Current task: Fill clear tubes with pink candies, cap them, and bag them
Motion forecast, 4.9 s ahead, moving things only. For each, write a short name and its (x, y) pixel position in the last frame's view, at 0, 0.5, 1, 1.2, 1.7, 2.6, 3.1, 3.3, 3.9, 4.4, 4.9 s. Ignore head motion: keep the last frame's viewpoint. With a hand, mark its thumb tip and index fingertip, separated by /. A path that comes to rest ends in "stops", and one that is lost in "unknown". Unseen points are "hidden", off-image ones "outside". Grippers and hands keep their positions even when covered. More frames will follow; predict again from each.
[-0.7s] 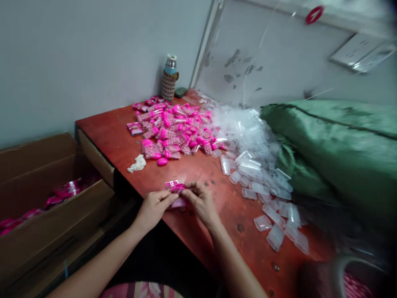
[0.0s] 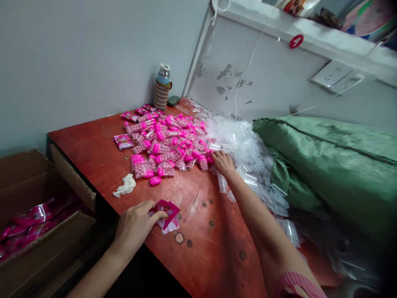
pink printed wrapper: (163, 209) (156, 201) (152, 215) (143, 219) (132, 219) (149, 219) (155, 215) (155, 217) (160, 218) (156, 222) (121, 224)
pink-capped candy tube: (212, 158) (181, 193) (176, 199) (165, 203) (158, 242) (158, 237) (160, 236) (159, 237) (162, 233) (157, 229) (123, 228)
left hand: (163, 212)/(153, 218) (156, 202)/(156, 209) (151, 217)/(151, 221) (144, 219)/(144, 222) (130, 216)/(132, 217) (152, 229)/(153, 236) (160, 231)/(163, 233) (160, 233)/(162, 238) (166, 237)/(166, 242) (162, 237)/(163, 238) (129, 248)/(136, 256)
right hand: (214, 158)/(211, 155) (171, 198)/(175, 193) (165, 206)/(170, 199) (160, 208)/(165, 207) (156, 243)/(154, 243) (152, 246)/(153, 251) (153, 247)/(154, 249) (154, 250)/(152, 252) (160, 248)/(157, 256) (164, 249)/(165, 243) (130, 254)/(145, 250)

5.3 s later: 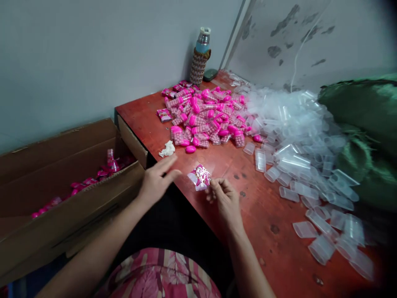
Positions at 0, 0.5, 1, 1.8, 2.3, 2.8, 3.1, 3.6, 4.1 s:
pink printed wrapper: (201, 175) (201, 173) (207, 178) (189, 166) (194, 168) (205, 178) (209, 178) (212, 176) (208, 182)
pink-capped candy tube: (259, 139) (259, 139) (259, 139) (259, 137) (216, 187) (207, 198) (210, 196) (210, 193) (203, 201)
left hand: (177, 169)/(176, 155) (194, 174)/(198, 169) (208, 182)/(213, 183) (190, 165)/(189, 167) (191, 168)/(191, 169) (206, 179)/(204, 188) (214, 186)/(211, 188) (215, 187)/(213, 195) (212, 194)/(211, 202)
right hand: (212, 181)/(211, 187) (212, 176)/(212, 175) (212, 178)/(214, 167) (263, 139)/(260, 137) (218, 192)/(213, 194) (208, 201)/(202, 203) (207, 200)/(205, 203) (209, 196)/(207, 200) (225, 184)/(222, 180)

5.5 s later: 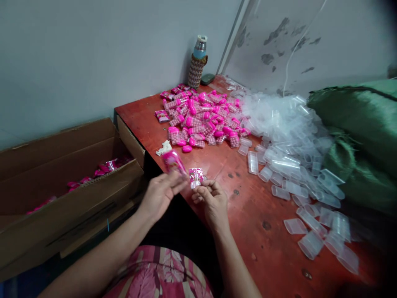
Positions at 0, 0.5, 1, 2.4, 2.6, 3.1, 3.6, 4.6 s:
pink printed wrapper: (196, 176) (196, 176) (197, 176) (172, 167) (176, 166) (193, 171) (200, 171) (200, 176)
pink-capped candy tube: hidden hidden hidden (214, 142) (202, 170) (205, 188) (203, 186) (201, 182)
left hand: (173, 170)/(179, 172) (198, 181)/(201, 172) (196, 181)/(203, 175) (173, 166)/(174, 168) (176, 166)/(177, 167) (191, 169)/(193, 171) (202, 174)/(202, 177) (205, 186)/(205, 192)
right hand: (199, 186)/(204, 184) (213, 184)/(211, 188) (207, 176)/(209, 170) (210, 145)/(213, 149) (205, 173)/(201, 176) (207, 192)/(203, 189) (204, 191)/(200, 192) (205, 193)/(207, 189)

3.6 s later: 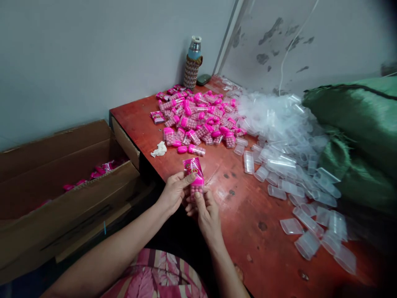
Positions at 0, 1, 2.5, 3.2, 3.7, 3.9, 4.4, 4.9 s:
pink printed wrapper: hidden hidden (193, 176) (183, 175) (179, 168) (169, 170) (165, 173) (176, 169)
pink-capped candy tube: (197, 150) (197, 150) (197, 150) (197, 150) (197, 150) (197, 150) (196, 155) (187, 181)
left hand: (195, 175)/(195, 178) (198, 187)/(199, 193) (191, 180)/(196, 175) (183, 178)/(186, 180) (180, 169)/(180, 171) (168, 167)/(171, 174) (162, 164)/(163, 168) (174, 165)/(174, 168)
right hand: (198, 193)/(194, 194) (198, 194)/(201, 190) (209, 181)/(208, 186) (188, 174)/(192, 171) (186, 163)/(186, 159) (188, 172)/(191, 167) (195, 157)/(198, 159) (183, 187)/(183, 191)

